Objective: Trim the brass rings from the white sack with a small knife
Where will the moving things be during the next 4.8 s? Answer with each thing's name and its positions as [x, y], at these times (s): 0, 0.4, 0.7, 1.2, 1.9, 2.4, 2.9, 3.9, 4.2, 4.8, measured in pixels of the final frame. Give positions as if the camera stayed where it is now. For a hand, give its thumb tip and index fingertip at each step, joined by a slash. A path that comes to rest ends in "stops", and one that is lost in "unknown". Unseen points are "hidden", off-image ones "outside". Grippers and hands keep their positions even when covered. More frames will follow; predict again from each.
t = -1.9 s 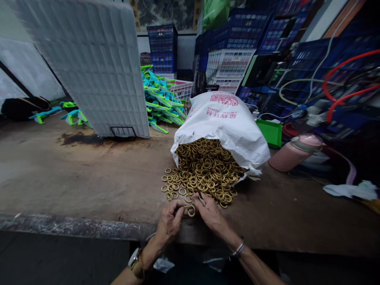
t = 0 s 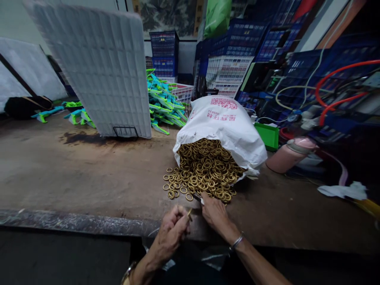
small knife: [198, 199] [189, 211] [190, 212] [199, 196] [199, 199] [196, 201] [194, 203] [195, 203] [193, 205] [170, 191]
handful of brass rings: hidden hidden hidden hidden [176, 228] [177, 228] [178, 229] [182, 221] [178, 226] [161, 227]
left hand: [187, 213]/[185, 220] [187, 212]/[183, 218] [188, 213]/[183, 219] [186, 214]/[184, 219] [183, 209]/[177, 216] [190, 211]/[186, 219] [185, 209]/[184, 215] [186, 215]/[182, 216] [183, 217]/[182, 215] [163, 209]/[164, 218]
right hand: [205, 205]/[200, 203] [199, 218]/[189, 211] [199, 218]/[189, 210] [191, 198]/[191, 214] [189, 204]/[190, 210] [188, 203]/[188, 208] [186, 208]/[182, 204] [188, 203]/[192, 214] [189, 205]/[189, 211] [175, 195]/[172, 194]

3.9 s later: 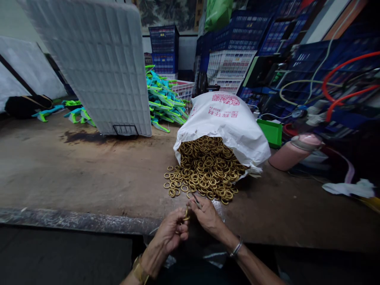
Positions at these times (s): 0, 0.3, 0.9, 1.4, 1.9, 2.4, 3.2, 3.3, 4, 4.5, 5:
small knife: [197, 201] [195, 203] [171, 189] [185, 201] [193, 195] [196, 197] [187, 207] [187, 207] [175, 192] [187, 203] [195, 198]
handful of brass rings: [183, 219] [179, 225] [162, 225] [171, 221] hidden hidden hidden hidden [166, 225] [172, 223] hidden
brass ring: hidden hidden hidden [178, 202] [184, 205] [186, 206] [181, 207] [181, 207] [172, 212] hidden hidden
left hand: [188, 213]/[184, 214] [185, 215]/[184, 213] [165, 207]/[165, 216] [175, 201]/[175, 201] [186, 205]/[187, 214] [186, 204]/[185, 214] [182, 202]/[180, 211] [182, 203]/[180, 212] [171, 207]/[174, 207] [179, 203]/[179, 205] [188, 209]/[187, 215]
right hand: [190, 201]/[193, 212] [191, 203]/[190, 209] [176, 193]/[173, 192] [186, 205]/[180, 203] [186, 197]/[188, 212] [189, 200]/[189, 208] [196, 216]/[187, 210] [196, 217]/[187, 211] [182, 197]/[180, 190] [189, 207]/[185, 203] [188, 202]/[189, 212]

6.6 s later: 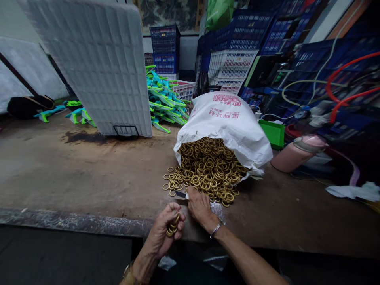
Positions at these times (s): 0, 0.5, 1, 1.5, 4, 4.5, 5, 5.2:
small knife: [183, 195] [196, 200] [193, 200] [195, 198] [219, 200] [210, 201] [210, 200] [215, 201]
left hand: [178, 211]/[178, 209] [181, 205]/[178, 203] [186, 208]/[184, 212] [187, 211]/[186, 218] unknown
right hand: [193, 197]/[189, 195] [188, 206]/[190, 212] [186, 205]/[188, 210] [188, 202]/[190, 211] [225, 204]/[217, 185] [218, 205]/[217, 189] [219, 203]/[212, 187] [224, 206]/[215, 191]

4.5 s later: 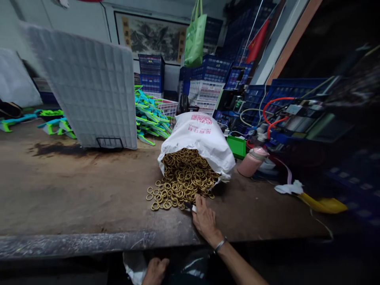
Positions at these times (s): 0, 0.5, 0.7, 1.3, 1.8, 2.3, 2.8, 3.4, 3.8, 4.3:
small knife: [191, 207] [190, 205] [195, 206] [206, 207] [198, 199] [203, 196] [201, 204] [201, 208] [200, 215] [190, 222]
brass ring: hidden hidden hidden hidden hidden [193, 203] [191, 213] [192, 216] [190, 215] [187, 218]
right hand: [197, 210]/[196, 195] [198, 207]/[192, 193] [202, 210]/[195, 197] [203, 207]/[199, 203] [199, 200]/[196, 201] [195, 202]/[197, 208] [194, 208]/[195, 213] [194, 210]/[196, 218] [197, 216]/[193, 218] [200, 230]/[190, 221]

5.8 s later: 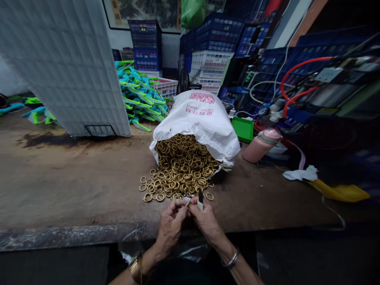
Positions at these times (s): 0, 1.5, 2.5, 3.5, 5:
small knife: [201, 199] [188, 211] [213, 197] [188, 199] [180, 198]
brass ring: [188, 204] [182, 210] [176, 219] hidden hidden
handful of brass rings: hidden hidden [173, 224] hidden [156, 231]
brass ring: hidden [209, 196] hidden [179, 208] [162, 218]
left hand: [189, 206]/[186, 206] [184, 210]/[182, 218] [180, 207]/[179, 212] [179, 208]/[179, 216] [162, 213]/[164, 213]
right hand: [188, 204]/[190, 207] [196, 219]/[188, 211] [209, 196]/[208, 197] [179, 201]/[182, 210] [185, 202]/[184, 198]

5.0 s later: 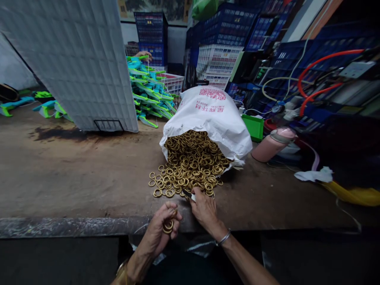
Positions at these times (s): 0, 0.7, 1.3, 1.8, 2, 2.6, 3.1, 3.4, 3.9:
small knife: [189, 195] [192, 203] [191, 193] [186, 203] [185, 205] [175, 198] [170, 194] [182, 196] [185, 190]
handful of brass rings: [168, 226] hidden hidden hidden hidden [157, 233] [152, 222] [158, 214] hidden
brass ring: hidden [183, 203] [182, 202] [180, 203] [178, 204] [164, 214] hidden hidden hidden
left hand: [174, 208]/[176, 209] [184, 203]/[183, 208] [183, 203]/[183, 211] [179, 200]/[178, 207] [181, 202]/[178, 209] [163, 215]/[164, 225] [156, 204]/[160, 208] [161, 198]/[163, 197] [175, 199]/[174, 205]
right hand: [194, 198]/[192, 194] [187, 202]/[185, 204] [183, 196]/[185, 205] [190, 207]/[184, 206] [193, 211]/[185, 206] [185, 204]/[178, 198] [179, 200]/[172, 193] [176, 194]/[175, 200] [176, 194]/[180, 207]

